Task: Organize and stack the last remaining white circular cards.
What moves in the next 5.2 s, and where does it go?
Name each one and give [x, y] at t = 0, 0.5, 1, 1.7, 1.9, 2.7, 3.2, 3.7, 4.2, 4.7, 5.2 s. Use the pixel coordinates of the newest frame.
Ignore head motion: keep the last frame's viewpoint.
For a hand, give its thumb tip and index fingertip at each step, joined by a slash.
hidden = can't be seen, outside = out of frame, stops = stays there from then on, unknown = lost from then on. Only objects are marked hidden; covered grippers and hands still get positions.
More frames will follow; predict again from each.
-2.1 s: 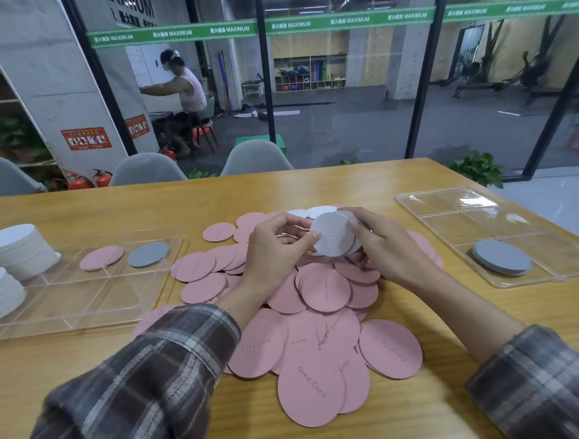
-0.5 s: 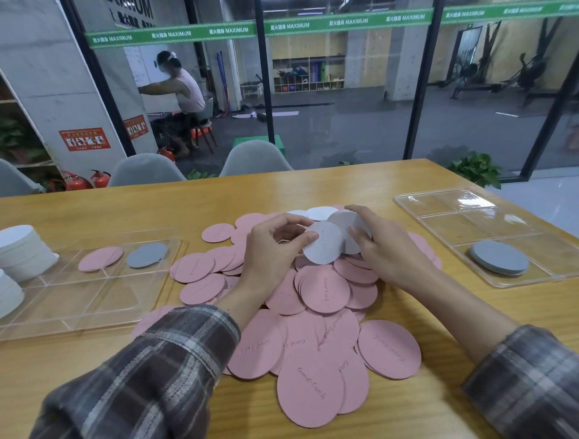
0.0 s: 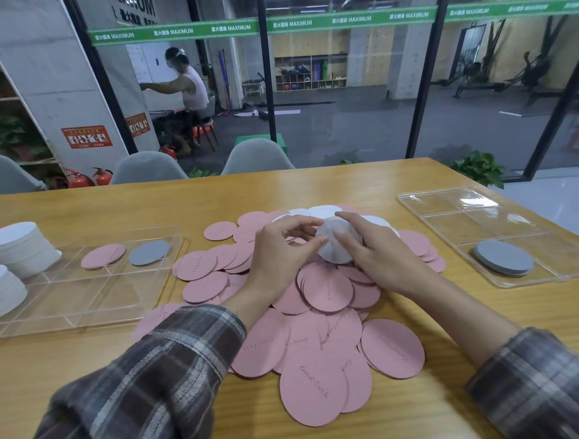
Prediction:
stack of white circular cards: [338, 238] [350, 232] [353, 231] [347, 230] [339, 233] [335, 237] [355, 228] stops
white circular card: hidden [290, 222] [299, 235] [337, 232] [336, 234] hidden hidden hidden hidden hidden hidden
white circular card: [299, 213] [299, 213] [299, 213] [299, 213] [299, 213] [299, 213] [305, 213] [312, 222] [312, 225] [313, 218] [337, 230]
left hand: [324, 238]/[321, 223] [301, 237]/[287, 214] [304, 247]/[294, 238] [317, 232]/[318, 221] [319, 233]/[314, 224] [324, 234]/[318, 216] [304, 225]/[294, 232] [314, 236]/[316, 238] [310, 235]/[314, 235] [301, 227]/[309, 224] [326, 221]/[332, 210]
right hand: [338, 229]/[335, 213] [351, 229]/[349, 207] [356, 225]/[354, 204] [358, 216]/[342, 209] [342, 223]/[335, 210] [340, 239]/[341, 214] [359, 225]/[361, 215] [358, 225]/[360, 214] [357, 226]/[359, 215] [361, 224]/[360, 213] [358, 224]/[354, 208]

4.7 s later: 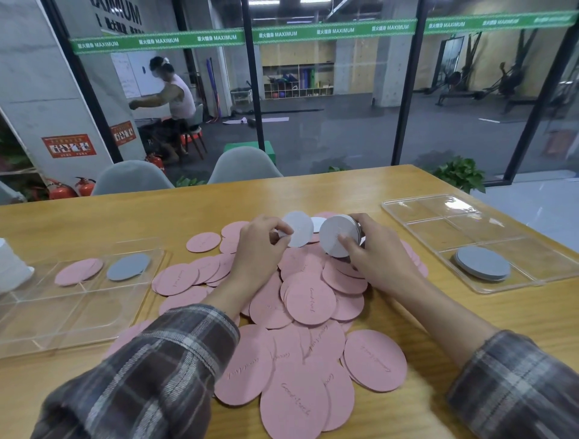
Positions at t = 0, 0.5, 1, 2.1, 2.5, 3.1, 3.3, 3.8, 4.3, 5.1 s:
stack of white circular cards: [340, 235] [336, 234] [328, 240] [359, 238] [362, 236] [356, 236] [353, 239] [384, 229] [389, 231] [394, 235]
white circular card: [296, 228] [318, 241] [325, 242] hidden hidden hidden hidden hidden hidden hidden
white circular card: [317, 224] hidden hidden [317, 227] [311, 227] [341, 241] [350, 240] hidden hidden hidden
white circular card: hidden hidden hidden hidden hidden hidden hidden [348, 232] [351, 240] [364, 244]
left hand: [284, 237]/[292, 234] [308, 231]/[314, 220] [318, 234]/[312, 227] [315, 238]/[309, 242] [305, 237]/[307, 213] [342, 231]/[338, 215] [350, 230]/[341, 215] [352, 253]/[357, 236] [355, 257]/[342, 256] [354, 238]/[355, 225]
right hand: [343, 233]/[342, 222] [340, 234]/[336, 218] [324, 248]/[324, 225] [363, 236]/[361, 217] [366, 231]/[365, 215] [355, 235]/[353, 215] [351, 240]/[350, 217] [387, 224]/[384, 205] [393, 227]/[392, 205] [400, 230]/[391, 206]

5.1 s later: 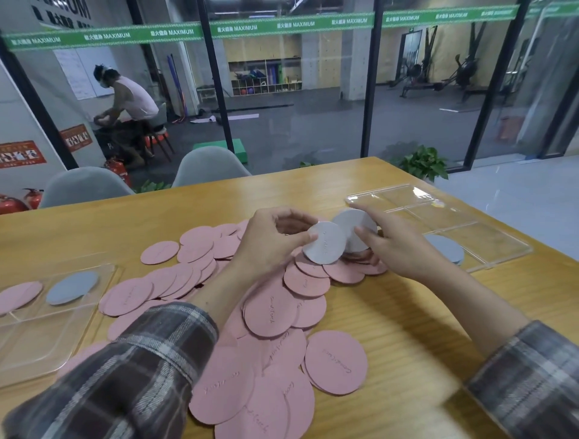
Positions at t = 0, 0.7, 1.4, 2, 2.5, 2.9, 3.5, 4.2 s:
stack of white circular cards: [354, 230] [359, 228] [359, 228] [340, 236] [353, 230] [355, 229] [358, 227] [341, 234]
white circular card: hidden [312, 231] [318, 224] [338, 236] hidden hidden hidden hidden
white circular card: hidden hidden hidden hidden [312, 231] [310, 231] [318, 226] [340, 235]
left hand: [313, 236]/[314, 223] [313, 233]/[309, 224] [309, 230]/[306, 199] [335, 232]/[324, 218] [312, 236]/[311, 235] [313, 240]/[309, 223] [307, 226]/[307, 217] [324, 228]/[320, 222]
right hand: [359, 225]/[349, 200] [359, 223]/[358, 197] [364, 221]/[360, 196] [347, 222]/[340, 202] [356, 225]/[355, 198] [360, 219]/[355, 199] [368, 215]/[356, 198] [342, 229]/[334, 211]

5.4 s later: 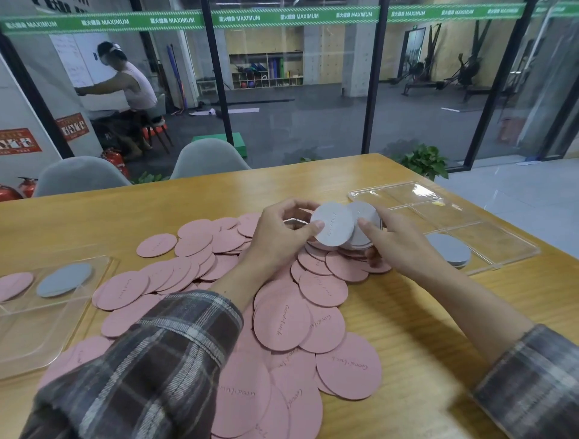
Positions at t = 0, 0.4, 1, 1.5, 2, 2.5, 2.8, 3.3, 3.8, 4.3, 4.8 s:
stack of white circular cards: [359, 225] [349, 229] [354, 227] [356, 228] [357, 227] [348, 231] [348, 231] [347, 232] [348, 231] [357, 226] [348, 228]
white circular card: hidden hidden [312, 225] [309, 225] [322, 222] [340, 230] hidden hidden hidden hidden hidden
white circular card: [276, 216] [276, 216] [276, 216] [276, 216] [276, 216] [276, 216] [276, 216] [280, 217] [289, 225] [312, 222] [323, 234]
left hand: [320, 224]/[319, 211] [331, 229]/[322, 212] [318, 233]/[313, 230] [314, 237]/[312, 212] [311, 216]/[309, 207] [330, 227]/[324, 215] [334, 229]/[322, 225] [293, 228]/[281, 240] [287, 229]/[288, 222] [297, 216]/[310, 204] [319, 217]/[322, 212]
right hand: [365, 216]/[354, 206] [357, 212]/[338, 215] [359, 221]/[355, 198] [360, 221]/[355, 201] [358, 222]/[355, 193] [351, 221]/[346, 197] [341, 228]/[347, 198] [347, 228]/[348, 199] [348, 226]/[349, 200] [356, 219]/[356, 192] [343, 226]/[347, 195]

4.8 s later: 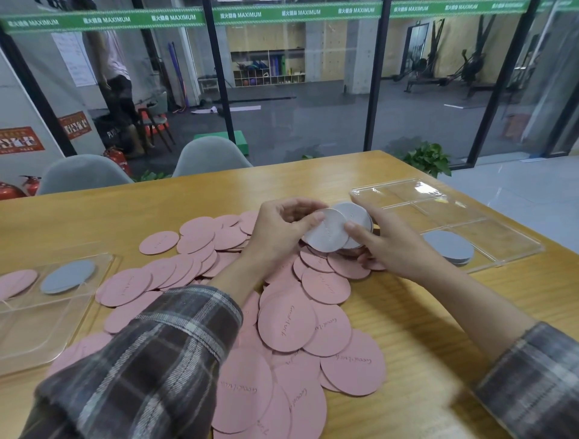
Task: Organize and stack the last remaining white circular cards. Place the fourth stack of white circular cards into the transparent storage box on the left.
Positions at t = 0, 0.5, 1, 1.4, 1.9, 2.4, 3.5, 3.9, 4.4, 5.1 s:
stack of white circular cards: [350, 225] [339, 232] [341, 227] [342, 229] [331, 222] [189, 254] outside outside outside outside
white circular card: [325, 230] [338, 232] hidden hidden hidden hidden hidden hidden hidden hidden
left hand: [321, 214]/[324, 209] [339, 219]/[328, 202] [328, 236]/[336, 210] [325, 230]/[321, 201] [313, 224]/[313, 217] [174, 257]/[174, 249] outside outside outside outside
right hand: [345, 223]/[349, 192] [334, 234]/[341, 196] [342, 236]/[351, 200] [346, 235]/[353, 201] [337, 227]/[341, 204] [199, 258]/[205, 239] outside outside outside outside

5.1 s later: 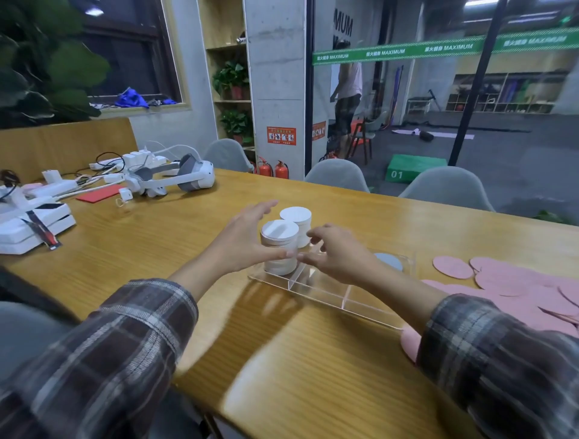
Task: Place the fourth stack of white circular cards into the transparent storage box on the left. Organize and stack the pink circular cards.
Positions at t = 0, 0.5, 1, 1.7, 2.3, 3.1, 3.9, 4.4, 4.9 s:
pink circular card: hidden hidden hidden outside [576, 372] outside outside outside outside
left hand: [293, 255]/[279, 201] [435, 272]/[427, 239] [556, 356]/[552, 343] [573, 405]/outside [570, 348]/[563, 354] outside/[572, 373] [567, 347]/[558, 330] outside/[575, 368] outside
right hand: [295, 254]/[305, 233] [444, 273]/[445, 253] outside outside outside outside outside outside outside

